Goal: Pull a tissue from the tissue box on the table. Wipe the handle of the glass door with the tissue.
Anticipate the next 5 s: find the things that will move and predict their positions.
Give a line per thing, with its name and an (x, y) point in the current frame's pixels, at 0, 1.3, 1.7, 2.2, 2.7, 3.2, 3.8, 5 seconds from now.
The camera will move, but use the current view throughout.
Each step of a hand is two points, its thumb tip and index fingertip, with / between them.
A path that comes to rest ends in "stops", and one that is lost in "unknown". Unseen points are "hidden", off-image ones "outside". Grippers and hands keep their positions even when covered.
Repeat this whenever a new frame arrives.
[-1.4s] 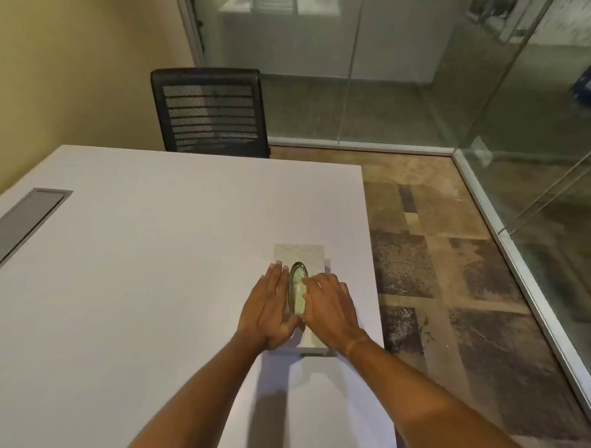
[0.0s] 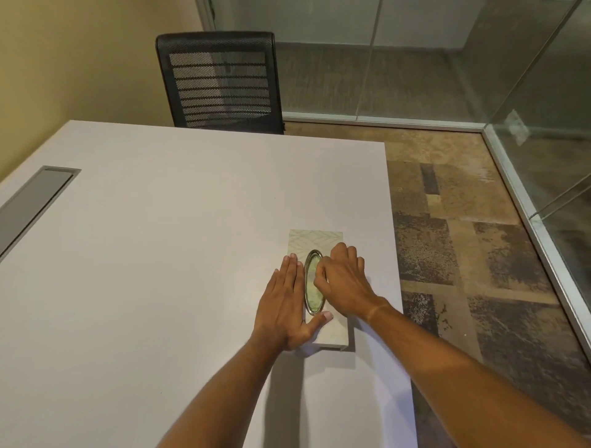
white tissue: hidden (346, 255) (351, 249) (355, 252) (365, 242) (363, 219) (381, 229) hidden
left hand: (329, 309)/(300, 261) (322, 263)/(313, 243) (331, 230)/(335, 248) (331, 229)/(331, 246) (321, 208)/(319, 231) (313, 191)/(316, 224) (349, 198)/(347, 217) unknown
right hand: (322, 267)/(325, 274) (355, 218)/(351, 229) (348, 222)/(346, 228) (371, 241)/(364, 248) (394, 218)/(378, 211) (398, 195)/(389, 200) (386, 229)/(386, 218) unknown

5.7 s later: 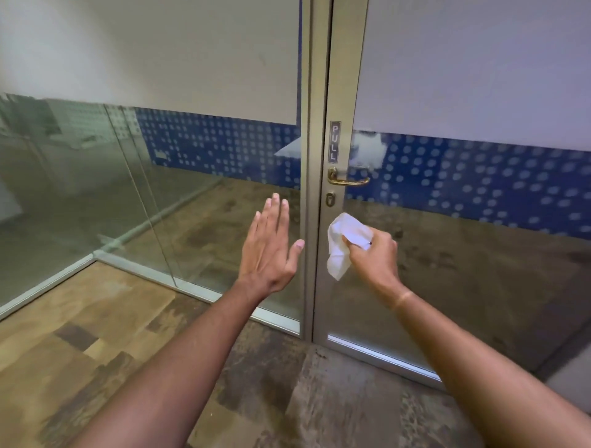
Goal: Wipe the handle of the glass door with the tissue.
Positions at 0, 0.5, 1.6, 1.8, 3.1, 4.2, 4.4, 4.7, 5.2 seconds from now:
white tissue: (345, 241) (350, 195) (331, 170) (327, 177) (329, 179) (364, 183) (372, 180) (353, 169) (335, 166)
left hand: (299, 240)/(280, 200) (309, 198)/(301, 166) (321, 170)/(318, 145) (321, 170)/(318, 148) (322, 168)/(319, 141) stops
right hand: (352, 241)/(353, 242) (350, 195)/(351, 202) (334, 175)/(335, 164) (330, 177)/(330, 168) (336, 180)/(337, 175) (369, 188)/(360, 179) (374, 179)/(370, 177) (357, 165)/(354, 162) (338, 167)/(336, 163)

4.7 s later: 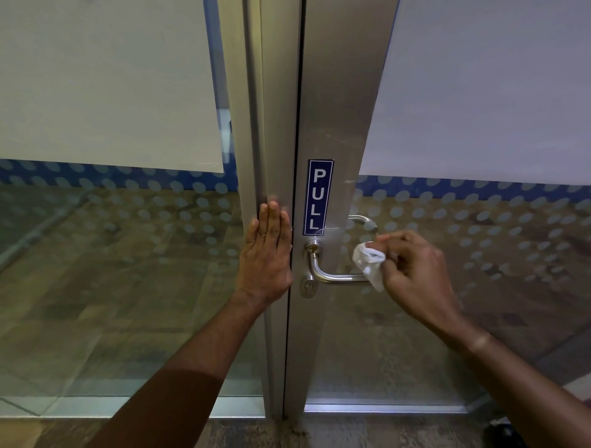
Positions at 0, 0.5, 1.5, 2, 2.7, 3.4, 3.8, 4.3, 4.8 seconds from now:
white tissue: (369, 261) (323, 252) (307, 247) (334, 263) (326, 255) (320, 251) (316, 248) (344, 246) (315, 288)
right hand: (380, 254)/(367, 244) (330, 253)/(325, 246) (310, 253)/(311, 246) (326, 257)/(321, 261) (321, 258)/(322, 255) (291, 275)/(298, 273) (322, 248)/(318, 244) (345, 245)/(342, 233) (310, 275)/(318, 267)

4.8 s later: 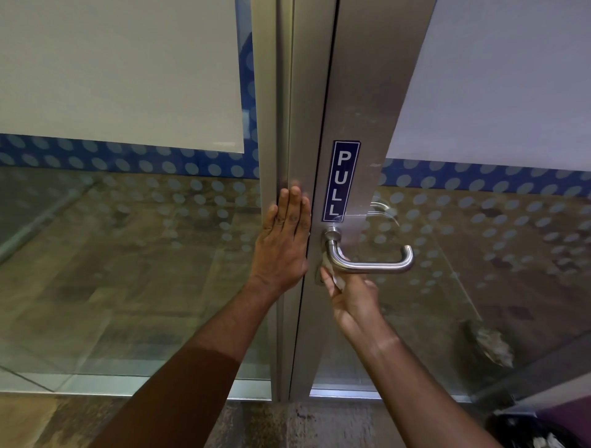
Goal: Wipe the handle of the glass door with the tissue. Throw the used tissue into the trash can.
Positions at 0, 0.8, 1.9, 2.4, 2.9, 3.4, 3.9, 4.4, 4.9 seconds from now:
white tissue: (333, 276) (341, 269) (416, 250) (436, 252) (532, 340) outside outside outside outside
left hand: (300, 236)/(303, 192) (302, 235)/(304, 195) (298, 237)/(302, 195) (346, 247)/(334, 195) (504, 323)/(502, 262) outside outside outside outside
right hand: (328, 263)/(336, 254) (330, 273)/(335, 255) (411, 253)/(413, 238) (435, 254)/(443, 241) (529, 342)/(542, 340) outside outside outside outside

